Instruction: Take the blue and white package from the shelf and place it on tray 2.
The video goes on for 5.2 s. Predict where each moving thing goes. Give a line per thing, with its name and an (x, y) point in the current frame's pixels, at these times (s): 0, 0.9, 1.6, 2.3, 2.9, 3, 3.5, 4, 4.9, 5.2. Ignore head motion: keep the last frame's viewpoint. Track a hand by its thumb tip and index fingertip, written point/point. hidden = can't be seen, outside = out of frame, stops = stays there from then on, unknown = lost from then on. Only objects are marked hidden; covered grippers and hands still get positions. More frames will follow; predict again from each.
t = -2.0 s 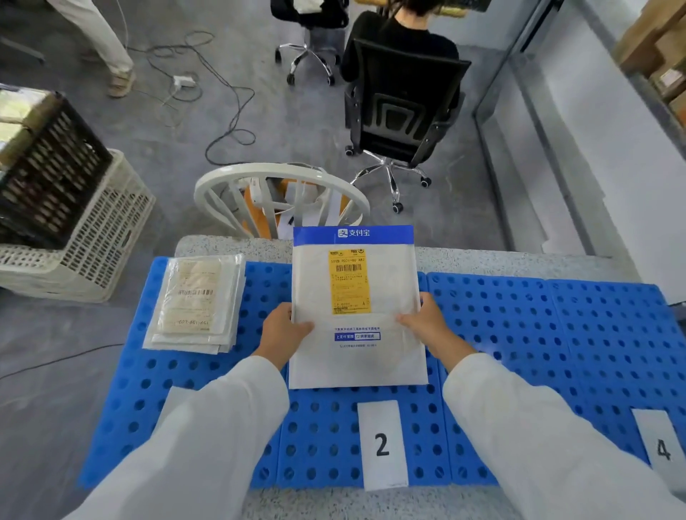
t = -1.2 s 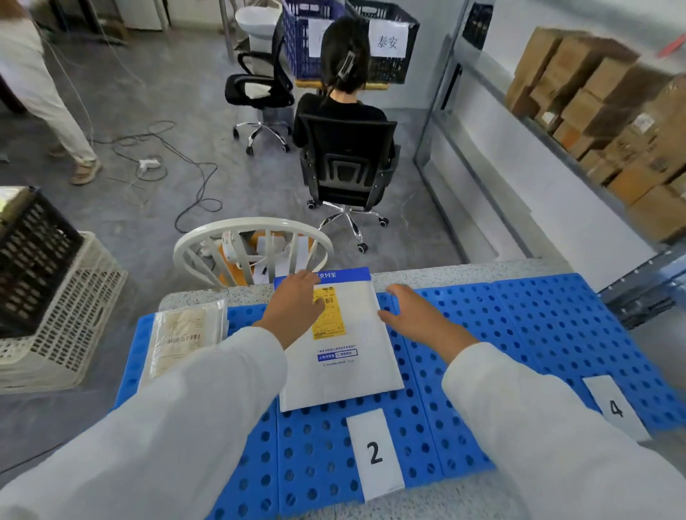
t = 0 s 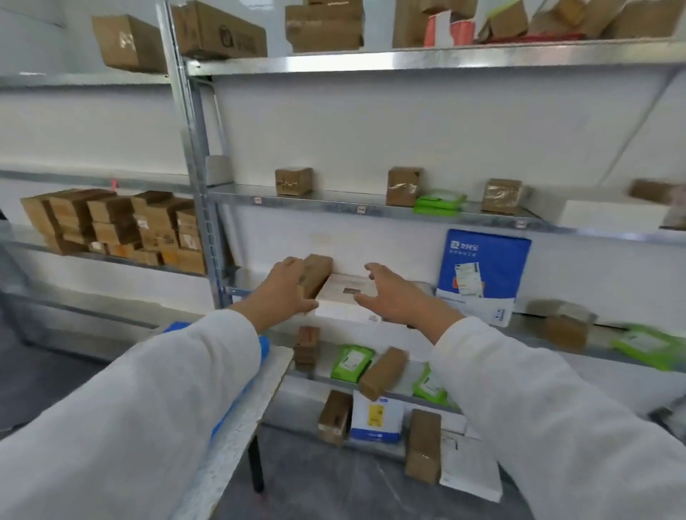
blue and white mailer with white label: (481, 277) (481, 277) (481, 277) (484, 277) (504, 279) (507, 282) (518, 285) (470, 334) (258, 410) (224, 416)
left hand: (317, 303)/(310, 267) (475, 277)/(473, 253) (466, 269)/(458, 254) (451, 274)/(448, 271) (467, 277)/(462, 279) (470, 278)/(467, 281) (478, 277)/(472, 279) (417, 341)/(409, 339) (196, 481)/(186, 478) (164, 499)/(150, 499)
right hand: (354, 294)/(365, 264) (526, 286)/(541, 274) (522, 279)/(535, 273) (509, 289)/(510, 290) (533, 292)/(529, 293) (536, 291)/(532, 292) (551, 292)/(542, 294) (492, 322)/(487, 321) (263, 386)/(253, 375) (228, 399)/(216, 386)

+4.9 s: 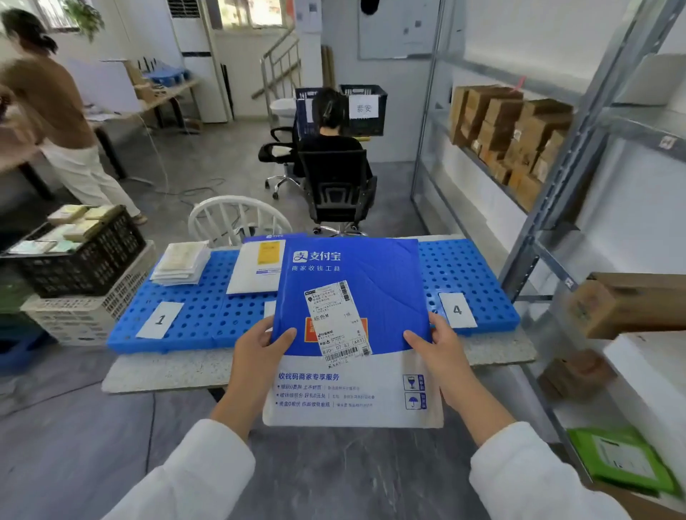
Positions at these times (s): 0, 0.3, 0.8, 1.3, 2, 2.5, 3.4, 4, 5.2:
blue and white mailer with white label: (352, 331) (341, 312) (293, 265) (235, 221) (242, 218) (250, 227) (235, 210) (235, 210) hidden
left hand: (296, 326)/(292, 317) (287, 317)/(280, 308) (254, 278)/(251, 270) (211, 237)/(206, 228) (219, 236)/(222, 233) (229, 245)/(232, 239) (254, 220)/(254, 211) (313, 207)/(319, 183) outside
right hand: (405, 329)/(411, 314) (384, 311)/(389, 295) (340, 271)/(345, 260) (288, 238)/(295, 232) (281, 236)/(290, 231) (285, 250)/(297, 241) (283, 226)/(292, 220) (337, 218)/(364, 205) unknown

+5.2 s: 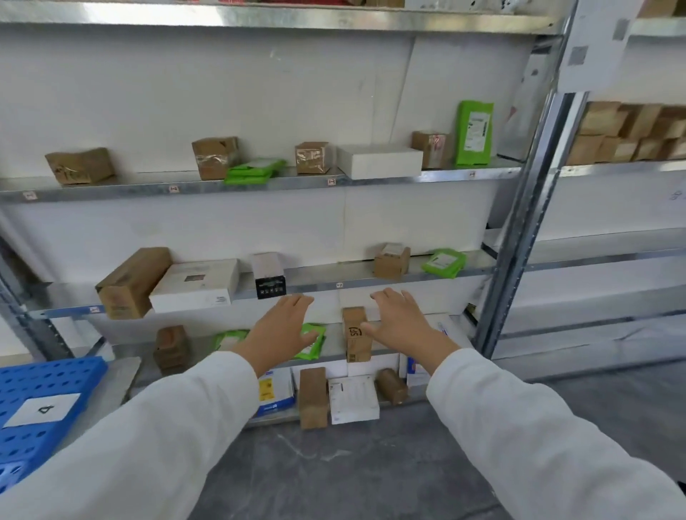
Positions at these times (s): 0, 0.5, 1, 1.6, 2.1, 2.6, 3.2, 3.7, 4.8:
bunch of blue and white mailers with yellow label: hidden (421, 335) (421, 335) (421, 335) (421, 335) (431, 337) (432, 341) (435, 343) (386, 319)
left hand: (320, 326)/(312, 292) (355, 306)/(349, 285) (399, 290)/(394, 277) (441, 286)/(430, 278) (435, 309)/(427, 303) (409, 333)/(402, 332) (409, 341)/(399, 339) (407, 339)/(405, 345) (370, 322)/(357, 323)
right hand: (360, 320)/(371, 293) (388, 301)/(395, 286) (431, 293)/(436, 282) (470, 286)/(472, 282) (466, 309)/(468, 305) (462, 339)/(470, 339) (458, 336)/(462, 341) (461, 339)/(464, 337) (425, 301)/(423, 297)

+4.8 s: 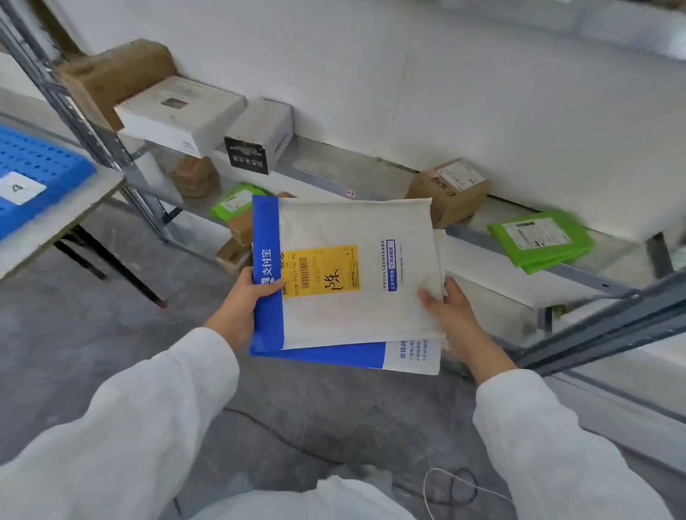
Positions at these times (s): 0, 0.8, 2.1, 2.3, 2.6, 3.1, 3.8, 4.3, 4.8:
bunch of blue and white mailers with yellow label: (347, 281) (75, 120) outside outside outside outside outside outside outside
left hand: (285, 281)/(278, 269) (1, 170)/(27, 175) outside outside outside outside outside outside outside
right hand: (418, 291)/(425, 280) (154, 177)/(175, 167) outside/(21, 162) outside outside outside outside outside outside

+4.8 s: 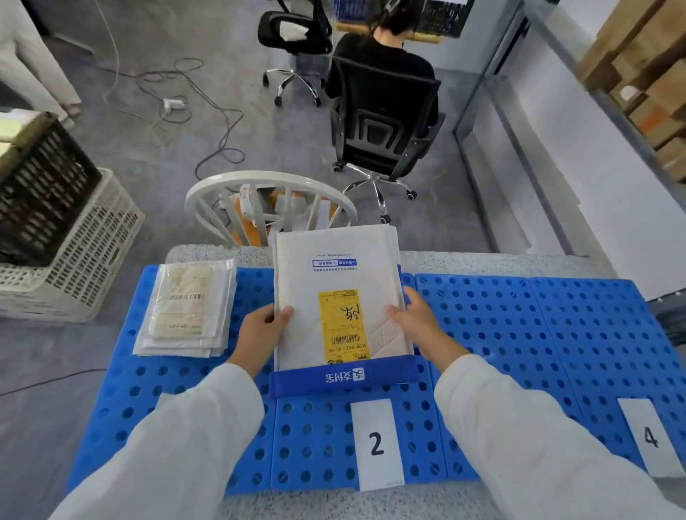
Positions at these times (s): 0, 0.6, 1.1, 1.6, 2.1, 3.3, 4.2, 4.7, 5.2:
bunch of blue and white mailers with yellow label: (342, 310) (341, 313) (345, 326) stops
left hand: (290, 308)/(293, 320) (294, 312)/(292, 304) (392, 316)/(380, 281) outside unknown
right hand: (388, 306)/(393, 287) (390, 324)/(401, 306) (471, 333)/(484, 299) outside unknown

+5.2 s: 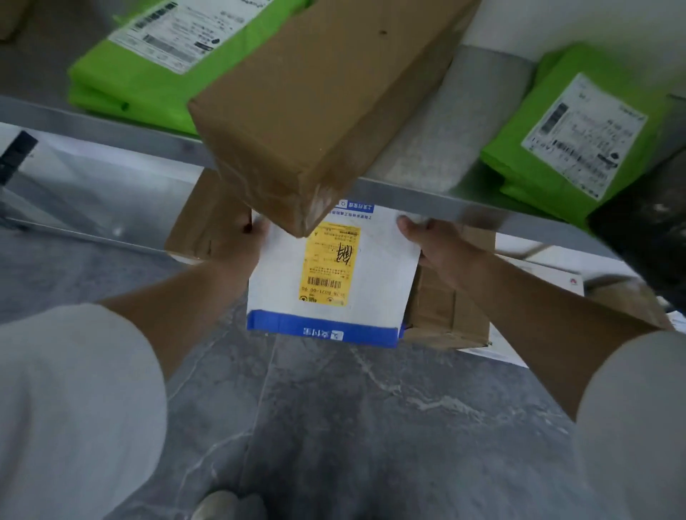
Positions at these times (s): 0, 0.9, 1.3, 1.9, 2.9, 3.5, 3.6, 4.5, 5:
white mailer with blue stripe and yellow label: (332, 268) outside hidden hidden hidden hidden hidden hidden hidden
left hand: (262, 222)/(265, 234) (96, 437)/(127, 463) unknown
right hand: (395, 212)/(398, 219) (470, 360)/(458, 381) unknown

